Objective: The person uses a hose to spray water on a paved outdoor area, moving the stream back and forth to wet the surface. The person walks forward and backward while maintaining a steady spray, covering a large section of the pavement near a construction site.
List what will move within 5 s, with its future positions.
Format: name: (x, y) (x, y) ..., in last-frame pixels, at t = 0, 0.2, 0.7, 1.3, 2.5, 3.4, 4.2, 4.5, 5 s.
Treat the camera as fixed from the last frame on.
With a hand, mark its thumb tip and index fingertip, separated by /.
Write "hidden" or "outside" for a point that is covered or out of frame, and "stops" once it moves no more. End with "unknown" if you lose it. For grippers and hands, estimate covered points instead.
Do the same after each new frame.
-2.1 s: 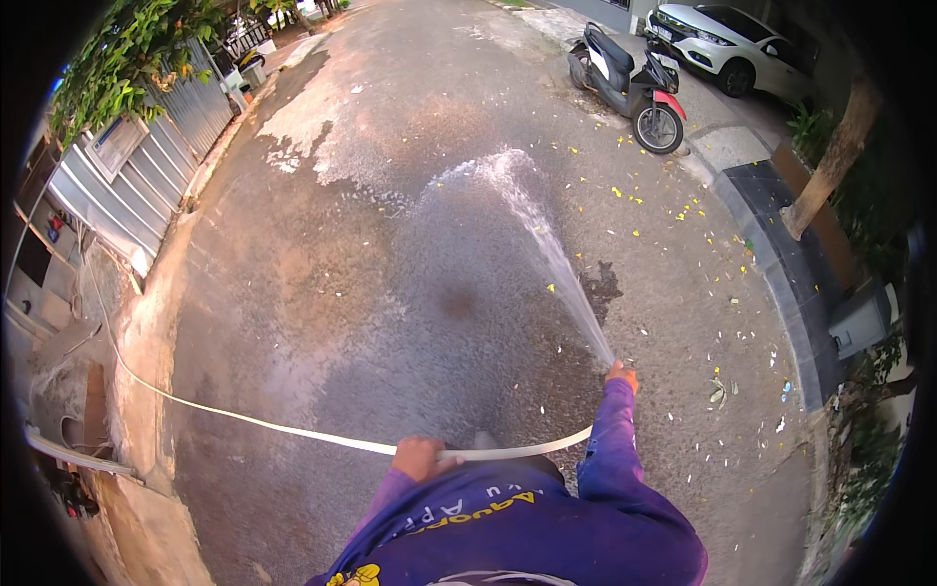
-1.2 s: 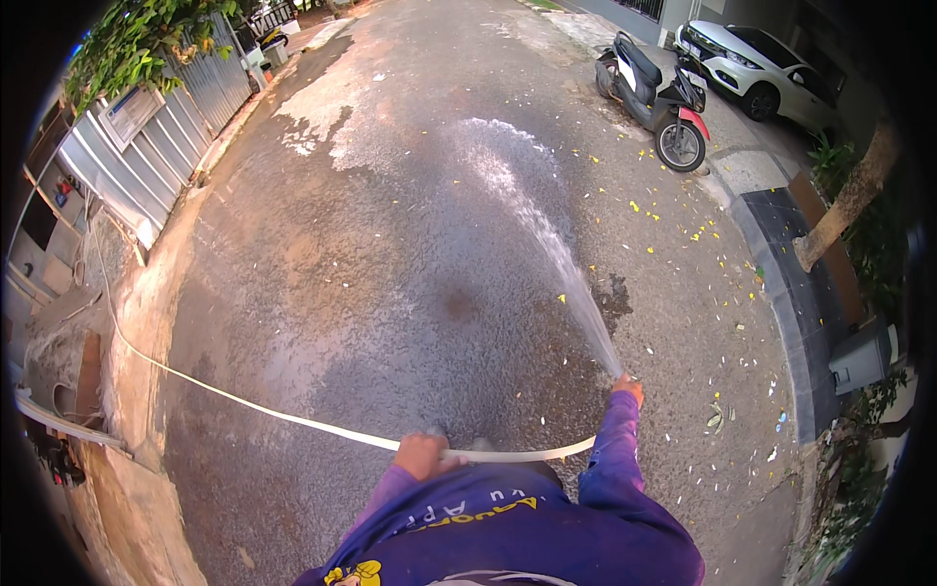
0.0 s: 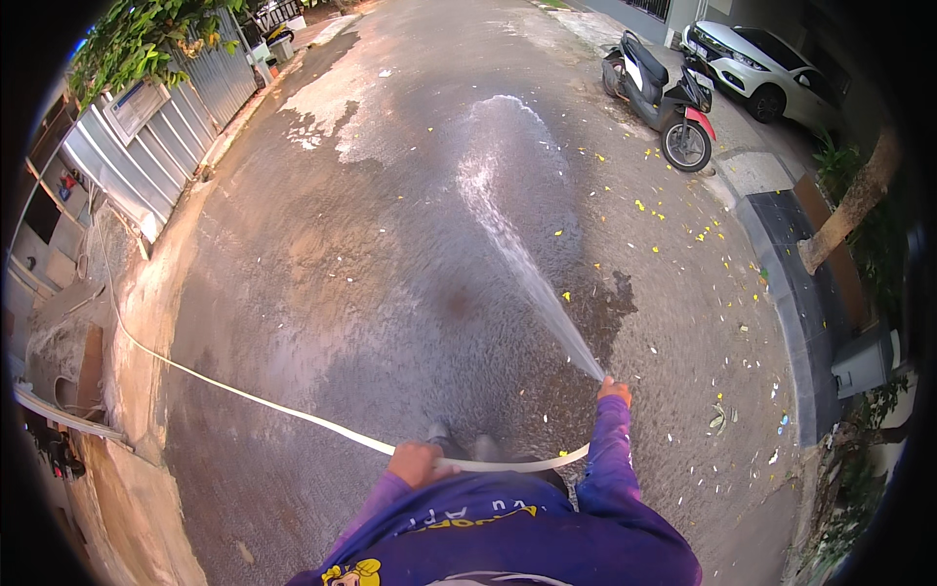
left hand: (459, 469)/(436, 461) (459, 470)/(436, 463) (458, 472)/(436, 464) (449, 474)/(425, 467) (445, 473)/(423, 466) (444, 481)/(421, 475) (441, 483)/(419, 475) (444, 487)/(421, 479) (446, 488)/(424, 483)
right hand: (606, 376)/(612, 389) (602, 369)/(607, 382) (594, 370)/(603, 383) (584, 367)/(591, 379) (590, 355)/(590, 365) (576, 349)/(582, 361) (571, 348)/(578, 359) (570, 366)/(580, 378) (580, 375)/(591, 382)

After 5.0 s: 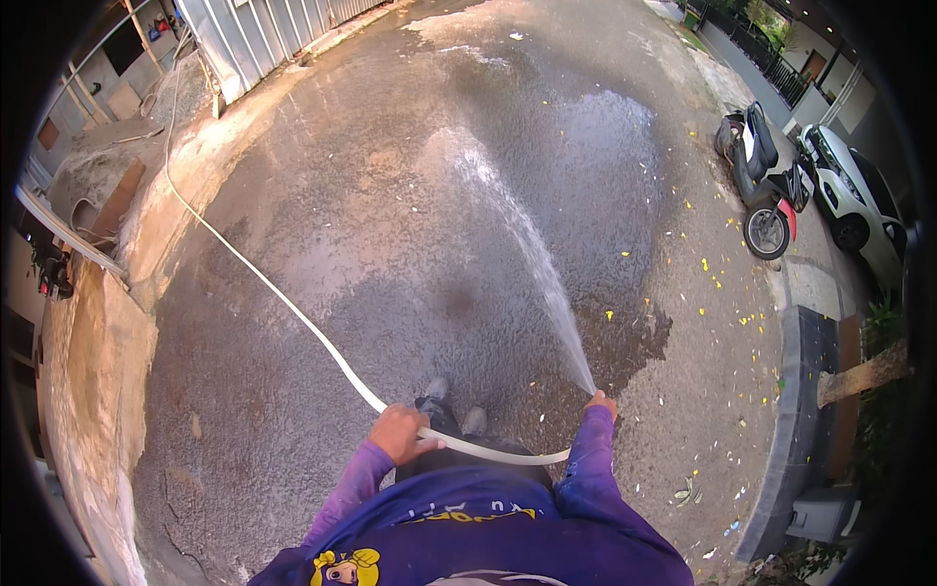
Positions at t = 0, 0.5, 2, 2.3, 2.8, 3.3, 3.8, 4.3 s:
long white garden hose: (310, 327) (310, 325) (303, 320) (298, 322) (295, 327) (308, 337) (290, 348) (279, 390)
left hand: (442, 445)/(421, 432) (443, 446)/(422, 433) (440, 440)/(421, 422) (438, 439)/(418, 425) (442, 439)/(423, 425) (438, 458)/(418, 445) (411, 473)/(394, 456) (382, 526)/(369, 508)
right hand: (595, 391)/(600, 402) (589, 391)/(585, 407) (602, 364)/(597, 375) (598, 355)/(592, 368) (582, 378)/(588, 379) (583, 384)/(584, 395) (581, 394)/(583, 404) (552, 457)/(558, 466)

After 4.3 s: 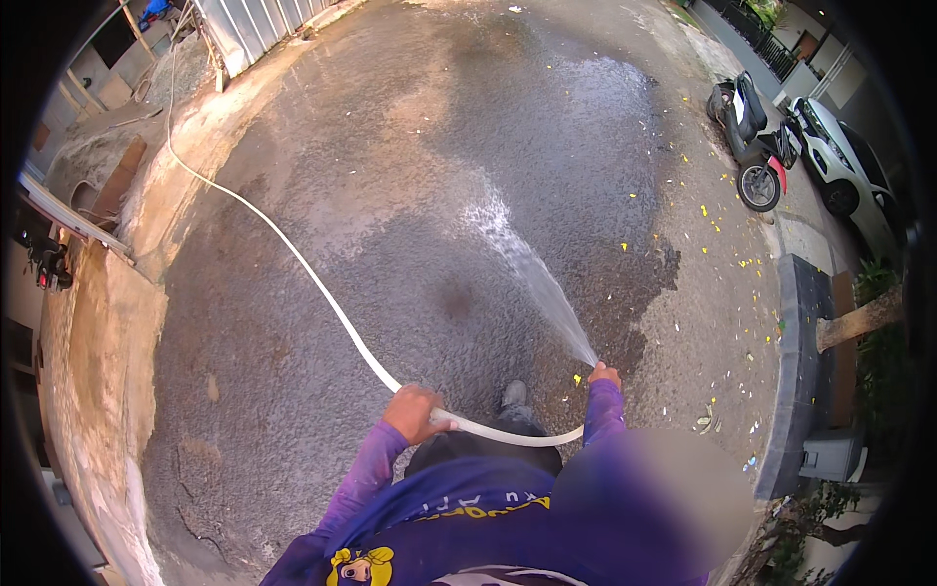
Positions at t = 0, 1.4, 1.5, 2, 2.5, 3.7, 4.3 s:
long white garden hose: (331, 300) (318, 307) (319, 308) (322, 317) (303, 302) (293, 246) (314, 218)
left hand: (453, 425)/(436, 409) (439, 431)/(419, 415) (440, 432)/(421, 416) (439, 434)/(420, 420) (433, 430)/(416, 413) (452, 356)/(433, 346) (467, 322)/(444, 313)
right hand: (596, 362)/(600, 374) (586, 350)/(590, 362) (585, 357)/(590, 368) (582, 356)/(587, 368) (576, 349)/(581, 360) (592, 315)/(594, 329) (587, 270)/(589, 285)

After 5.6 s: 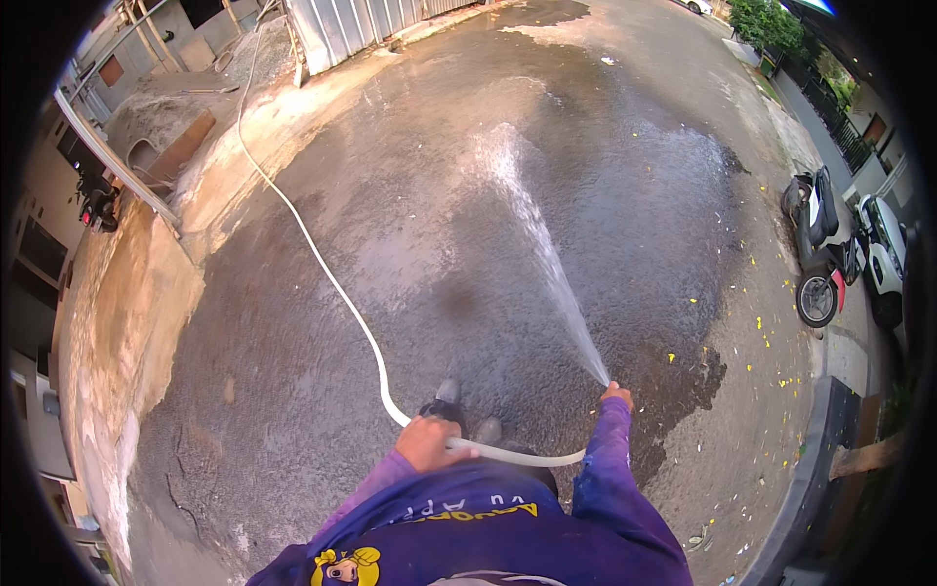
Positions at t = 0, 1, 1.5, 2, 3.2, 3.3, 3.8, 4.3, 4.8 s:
long white garden hose: (356, 312) (350, 309) (348, 304) (346, 307) (346, 315) (349, 314) (344, 311) (351, 327) (347, 352)
left hand: (476, 455)/(451, 441) (458, 453)/(433, 441) (455, 455)/(430, 443) (451, 457)/(426, 446) (446, 465)/(422, 455) (444, 460)/(421, 452) (443, 452)/(420, 446) (446, 466)/(422, 460) (427, 492)/(404, 486)
right hand: (611, 381)/(614, 394) (587, 379)/(591, 386) (593, 375)/(591, 387) (591, 375)/(588, 386) (582, 376)/(577, 386) (576, 372)/(571, 380) (565, 366)/(567, 365) (560, 371)/(563, 369) (538, 390)/(550, 400)

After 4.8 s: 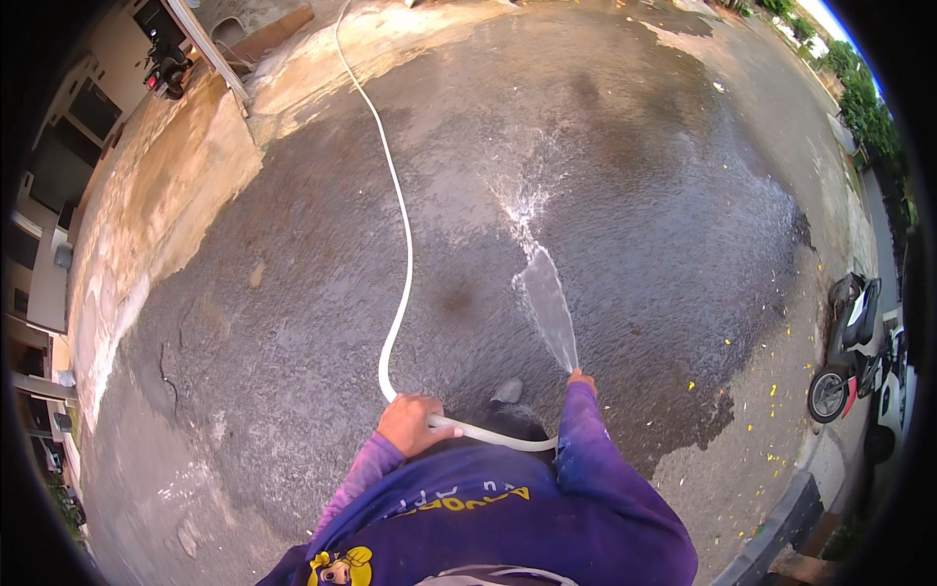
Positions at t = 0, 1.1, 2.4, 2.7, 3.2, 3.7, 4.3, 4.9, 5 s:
long white garden hose: (410, 267) (328, 306) (274, 298) (288, 280) (313, 243) (318, 227) stops
left hand: (458, 432)/(434, 420) (358, 479)/(337, 465) (284, 462)/(262, 454) (280, 446)/(263, 441) (268, 394)/(252, 390) (262, 371)/(247, 367) (268, 366)/(256, 357) stops
right hand: (574, 366)/(579, 380) (509, 388)/(517, 400) (422, 364)/(435, 379) (417, 342)/(428, 359) (404, 318)/(413, 336) (407, 320)/(414, 338) (423, 323)/(431, 342) stops

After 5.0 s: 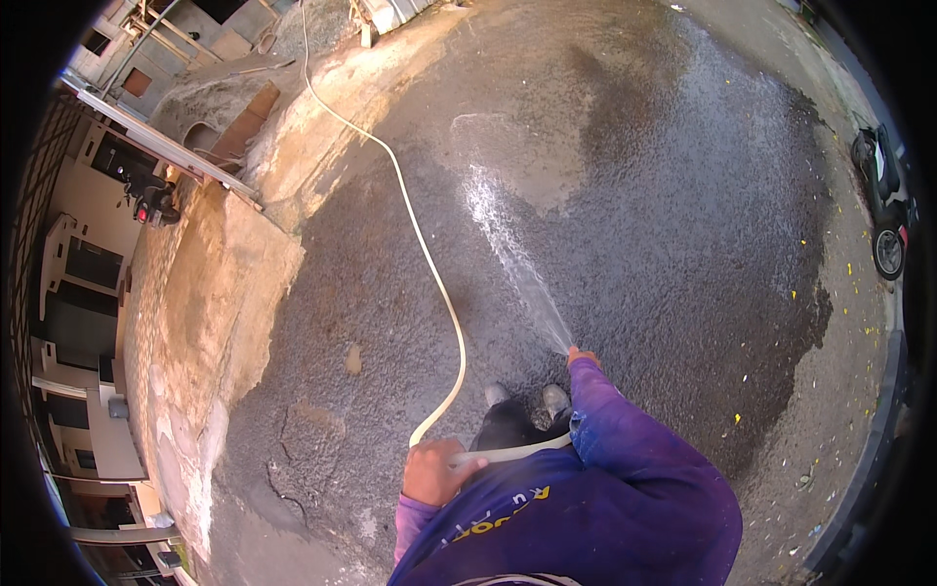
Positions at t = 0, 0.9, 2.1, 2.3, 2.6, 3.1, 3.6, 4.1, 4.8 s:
left hand: (486, 461)/(461, 457) (488, 460)/(465, 457) (487, 465)/(465, 462) (488, 466)/(464, 463) (488, 466)/(465, 463) (488, 465)/(465, 463) (501, 459)/(477, 454) (510, 454)/(487, 445) (503, 455)/(480, 447)
right hand: (570, 346)/(583, 357) (590, 341)/(599, 354) (573, 334)/(582, 347) (570, 331)/(579, 344) (569, 330)/(577, 342) (567, 327)/(575, 341) (613, 352)/(618, 366) stops

